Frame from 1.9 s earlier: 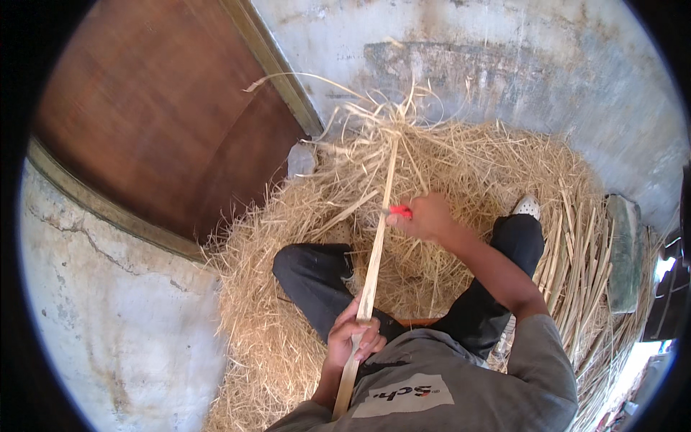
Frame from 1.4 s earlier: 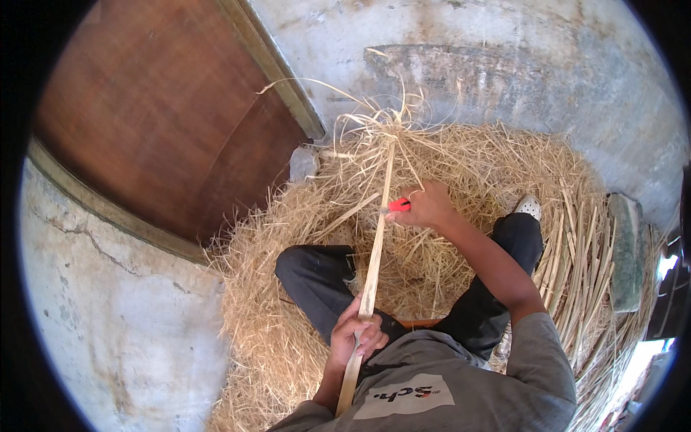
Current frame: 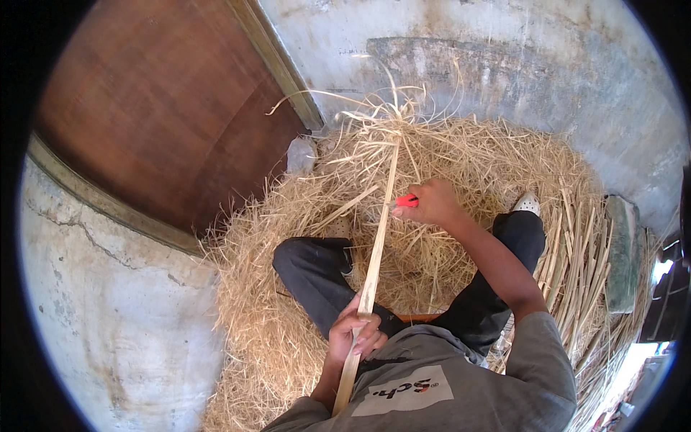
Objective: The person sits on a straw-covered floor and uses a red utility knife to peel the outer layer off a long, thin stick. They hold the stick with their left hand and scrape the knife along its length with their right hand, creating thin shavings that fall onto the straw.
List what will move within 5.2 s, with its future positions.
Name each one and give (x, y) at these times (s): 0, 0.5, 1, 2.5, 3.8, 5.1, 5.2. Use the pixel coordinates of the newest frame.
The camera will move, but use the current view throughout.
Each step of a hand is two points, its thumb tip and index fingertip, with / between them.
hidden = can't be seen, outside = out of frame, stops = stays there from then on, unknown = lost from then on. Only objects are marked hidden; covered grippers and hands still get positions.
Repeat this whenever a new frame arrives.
long pale bamboo strip: (374, 270) (386, 278) (377, 277) (388, 270) (373, 206) (425, 169) (425, 167)
red utility knife: (409, 201) (437, 152) (406, 221) (434, 152) (440, 172) (524, 129) (526, 125)
left hand: (362, 318)/(370, 280) (372, 329)/(384, 291) (373, 325)/(374, 281) (382, 335)/(380, 288) (380, 200)/(381, 199) (293, 282)/(273, 257) (291, 285)/(271, 259)
right hand: (392, 211)/(414, 200) (419, 150)/(440, 164) (390, 231)/(410, 221) (427, 147)/(437, 156) (420, 168)/(423, 182) (514, 101)/(514, 122) (517, 95)/(518, 117)

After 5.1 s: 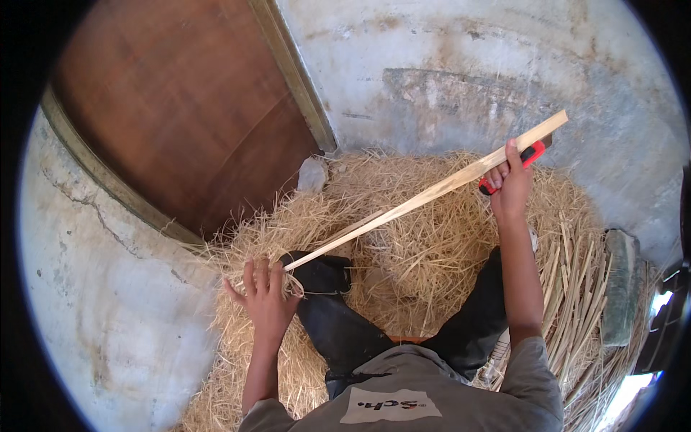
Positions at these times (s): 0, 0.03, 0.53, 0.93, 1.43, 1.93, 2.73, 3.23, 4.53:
long pale bamboo strip: (423, 198) (423, 196) (434, 179) (422, 199) (419, 208) (437, 215) (376, 251) (381, 251) (389, 248)
red utility knife: (518, 164) (520, 161) (517, 137) (471, 163) (469, 171) (481, 172) (401, 234) (406, 216) (414, 212)
left hand: (293, 291)/(277, 265) (290, 293)/(275, 266) (289, 303)/(289, 278) (330, 334)/(318, 300) (368, 284)/(369, 226) (399, 256)/(415, 253) (375, 275)/(373, 254) (380, 286)/(377, 263) (384, 286)/(382, 263)
right hand: (510, 138)/(509, 158) (514, 132)/(513, 153) (506, 113)/(506, 129) (459, 149)/(462, 165) (458, 156)/(456, 170) (474, 156)/(473, 173) (385, 244)/(410, 237) (391, 227)/(418, 216) (403, 221)/(428, 213)

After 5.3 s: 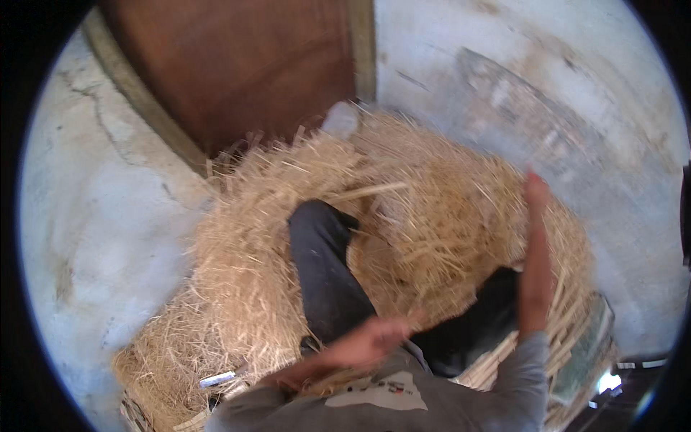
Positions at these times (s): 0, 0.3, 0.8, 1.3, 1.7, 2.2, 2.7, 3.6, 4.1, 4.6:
long pale bamboo strip: (423, 302) (407, 231) (404, 224) (418, 232) (431, 303) (435, 223) (425, 232) (418, 229) (426, 241) (413, 253)
red utility knife: (531, 179) (503, 178) (431, 226) (450, 197) (532, 170) (489, 188) (467, 195) (438, 226) (459, 196) (501, 171)
left hand: (400, 320)/(407, 320) (384, 278)/(390, 253) (385, 274)/(390, 253) (391, 289)/(396, 263) (387, 344)/(399, 336) (407, 259)/(420, 246) (403, 265)/(414, 257) (406, 264)/(410, 248) (409, 284)/(412, 263) (396, 295)/(405, 276)
right hand: (507, 164)/(512, 174) (491, 165)/(495, 181) (417, 238)/(446, 225) (439, 201)/(461, 202) (525, 162)/(530, 174) (478, 179)/(476, 193) (452, 191)/(460, 207) (420, 238)/(451, 232) (441, 204)/(471, 204) (496, 162)/(503, 181)

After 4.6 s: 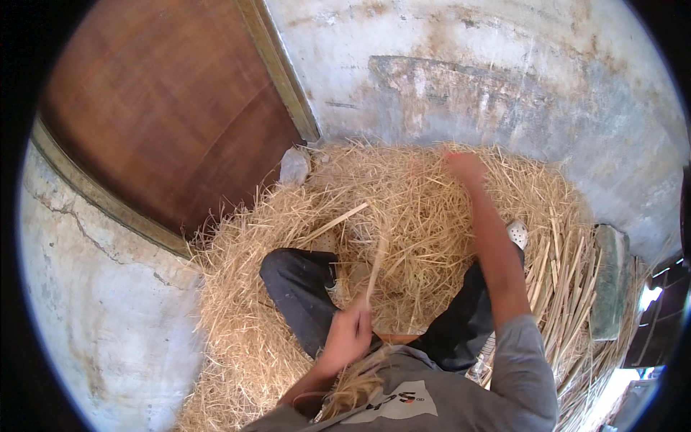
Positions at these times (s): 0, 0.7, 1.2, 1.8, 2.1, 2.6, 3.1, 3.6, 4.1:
long pale bamboo strip: (376, 268) (362, 242) (376, 246) (391, 232) (372, 235) (385, 247) (376, 271) (371, 248) (365, 255)
red utility knife: (450, 158) (385, 238) (401, 200) (467, 158) (405, 236) (410, 197) (496, 159) (389, 252) (382, 243)
left hand: (373, 310)/(376, 291) (358, 292)/(359, 271) (368, 304)/(367, 284) (370, 305)/(377, 286) (365, 298)/(366, 276) (371, 317)/(371, 293) (353, 331)/(362, 314) (363, 284)/(370, 269) (367, 288)/(369, 270)
right hand: (441, 151)/(457, 166) (374, 254)/(399, 233) (386, 213)/(414, 203) (453, 149)/(466, 168) (396, 250)/(415, 227) (398, 207)/(424, 194) (488, 146)/(496, 168) (376, 267)/(402, 249) (371, 258)/(398, 236)

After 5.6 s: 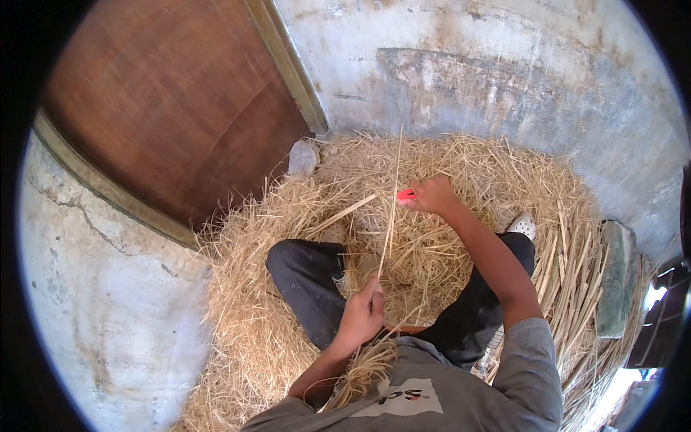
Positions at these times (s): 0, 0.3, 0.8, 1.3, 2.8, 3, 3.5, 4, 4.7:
long pale bamboo strip: (385, 248) (375, 276) (375, 232) (382, 242) (391, 262) (369, 241) (378, 239) (362, 242) (374, 251)
red utility knife: (407, 195) (497, 143) (398, 220) (407, 192) (436, 151) (409, 188) (410, 185) (378, 250) (400, 199)
left hand: (379, 294)/(379, 274) (361, 324)/(364, 304) (367, 286)/(369, 265) (374, 296)/(374, 278) (377, 305)/(387, 293) (355, 283)/(369, 267) (368, 284)/(381, 274) (363, 281)/(367, 266) (378, 308)/(381, 288)
right hand: (399, 206)/(419, 191) (489, 135)/(493, 147) (391, 228)/(412, 213) (401, 198)/(420, 184) (438, 137)/(440, 172) (393, 184)/(409, 203) (387, 183)/(397, 199) (366, 269)/(397, 247) (398, 195)/(423, 191)

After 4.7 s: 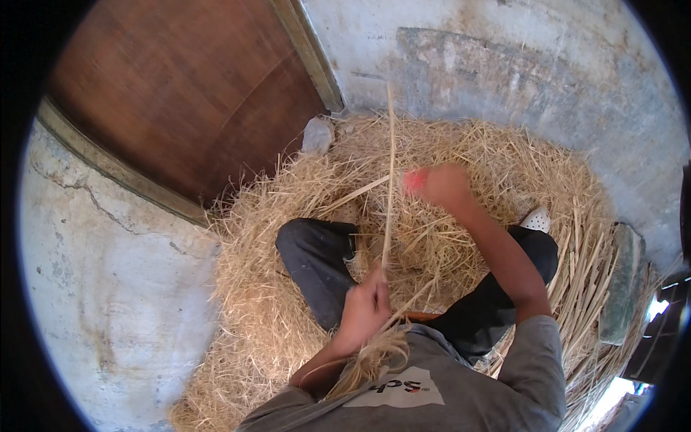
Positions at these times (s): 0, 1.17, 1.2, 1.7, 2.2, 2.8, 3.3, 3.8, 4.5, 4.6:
long pale bamboo strip: (389, 232) (393, 223) (392, 223) (394, 221) (408, 231) (387, 222) (384, 217) (408, 224) (383, 226) (381, 225)
red utility knife: (417, 180) (412, 190) (412, 184) (430, 187) (423, 166) (419, 205) (399, 232) (434, 163) (397, 237) (396, 237)
left hand: (389, 292)/(393, 272) (389, 284)/(388, 262) (390, 284)/(389, 262) (386, 275)/(390, 255) (396, 284)/(397, 264) (379, 259)/(391, 247) (383, 262)/(390, 246) (400, 287)/(407, 267) (381, 265)/(379, 249) (376, 269)/(373, 250)
right hand: (415, 176)/(441, 174) (401, 199)/(429, 185) (402, 193)/(429, 180) (420, 162)/(433, 200) (413, 172)/(425, 172) (402, 211)/(424, 210) (386, 248)/(413, 226) (417, 169)/(446, 172) (384, 254)/(416, 237) (383, 259)/(416, 239)

